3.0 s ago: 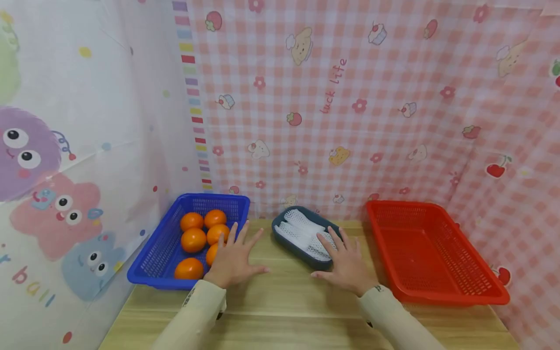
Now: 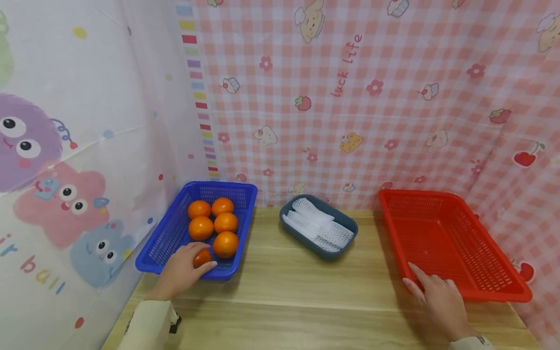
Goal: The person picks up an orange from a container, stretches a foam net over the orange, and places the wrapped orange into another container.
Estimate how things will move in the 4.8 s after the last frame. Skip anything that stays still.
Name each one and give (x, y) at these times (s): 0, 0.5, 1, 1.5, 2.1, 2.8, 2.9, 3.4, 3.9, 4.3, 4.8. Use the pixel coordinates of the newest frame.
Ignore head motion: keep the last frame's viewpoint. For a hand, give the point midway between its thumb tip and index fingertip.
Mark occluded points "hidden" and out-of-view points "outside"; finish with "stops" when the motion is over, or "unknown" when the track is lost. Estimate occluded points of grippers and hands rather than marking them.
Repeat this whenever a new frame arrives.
orange: (201, 259) (202, 258) (202, 257) (208, 247) (239, 231) (288, 248) (290, 251) (288, 252) stops
left hand: (216, 250) (206, 251) (207, 253) (215, 241) (244, 225) (289, 243) (291, 245) (289, 247) (288, 243) (281, 227) (251, 231)

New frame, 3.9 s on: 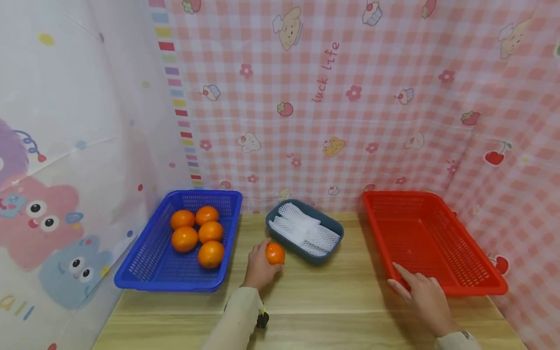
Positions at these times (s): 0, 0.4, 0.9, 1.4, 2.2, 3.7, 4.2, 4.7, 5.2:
white foam net: (303, 228) (303, 228) (303, 228) (303, 228) (300, 228) (316, 221) (295, 226) (287, 240) (287, 237)
left hand: (275, 248) (267, 233) (237, 239) (235, 242) (234, 242) (239, 229) (267, 222) (264, 227) (279, 238)
right hand: (383, 269) (383, 269) (381, 264) (333, 226) (317, 237) (332, 215) (312, 223) (302, 235) (282, 226)

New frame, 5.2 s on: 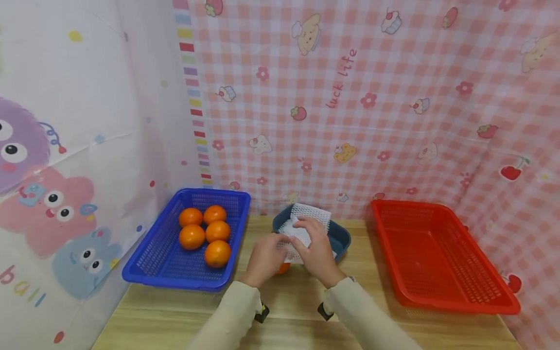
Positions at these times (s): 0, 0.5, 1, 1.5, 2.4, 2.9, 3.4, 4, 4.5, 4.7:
orange: (283, 267) (283, 267) (283, 267) (278, 258) (273, 243) (299, 247) (299, 255) (289, 254) stops
white foam net: (295, 241) (293, 254) (294, 258) (303, 262) (305, 263) (301, 268) (306, 265) (290, 259) stops
left hand: (286, 241) (288, 247) (288, 244) (276, 245) (270, 238) (290, 240) (293, 248) (287, 244) stops
right hand: (291, 230) (295, 243) (289, 249) (300, 253) (302, 255) (297, 251) (303, 244) (299, 249) (304, 242) (302, 243)

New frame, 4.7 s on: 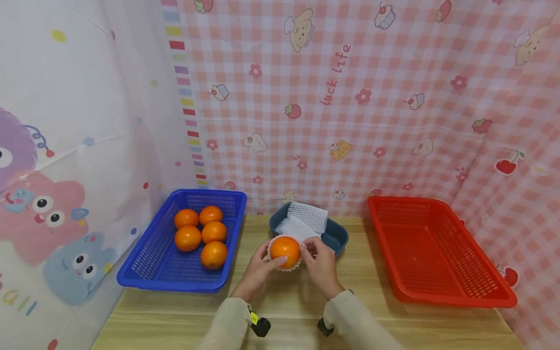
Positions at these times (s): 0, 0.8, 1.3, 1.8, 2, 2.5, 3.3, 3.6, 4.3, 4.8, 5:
orange: (284, 252) (281, 252) (283, 255) (283, 250) (282, 249) (289, 248) (286, 250) (286, 255) (299, 259) (310, 266) (318, 263)
white foam net: (285, 255) (278, 250) (280, 250) (282, 248) (283, 248) (288, 249) (286, 252) (286, 257) (297, 262) (309, 269) (315, 268)
left hand: (281, 244) (280, 242) (279, 244) (278, 240) (277, 239) (277, 242) (274, 243) (275, 245) (270, 235) (238, 234) (238, 242)
right hand: (299, 242) (294, 250) (293, 246) (293, 249) (291, 251) (286, 257) (286, 258) (289, 249) (294, 256) (304, 261) (312, 260)

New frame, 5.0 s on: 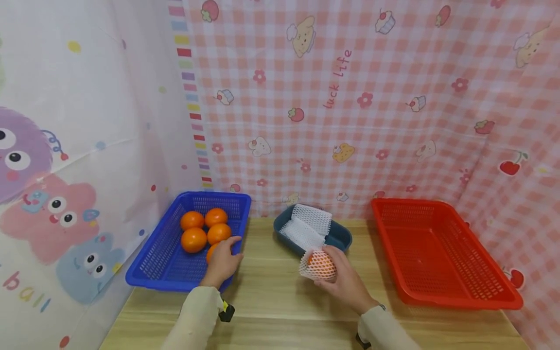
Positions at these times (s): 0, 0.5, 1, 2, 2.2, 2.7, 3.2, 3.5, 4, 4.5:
orange: (321, 264) (359, 249) (419, 253) hidden hidden hidden hidden hidden hidden hidden
orange: (213, 254) (213, 254) hidden hidden hidden hidden (223, 253) (221, 256) (220, 258) (221, 237)
white foam net: (318, 265) (354, 247) (413, 251) (405, 266) (418, 272) stops
left hand: (242, 243) (242, 242) (241, 241) (242, 242) (241, 242) (236, 237) (227, 249) (222, 254) (221, 256) (223, 234)
right hand: (316, 260) (353, 246) (409, 249) (402, 254) (392, 257) (388, 264) stops

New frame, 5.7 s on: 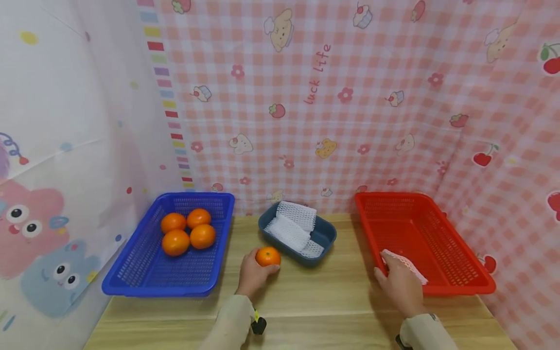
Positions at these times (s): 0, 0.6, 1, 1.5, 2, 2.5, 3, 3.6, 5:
white foam net: (288, 232) (288, 232) (288, 232) (288, 232) (288, 232) (287, 232) (293, 229) (293, 244) (284, 260)
left hand: (268, 253) (261, 245) (229, 232) (226, 242) (226, 242) (226, 242) (226, 242) (230, 235) (262, 248)
right hand: (373, 256) (373, 256) (371, 258) (358, 242) (311, 226) (298, 230) (307, 228) (309, 250) (299, 260)

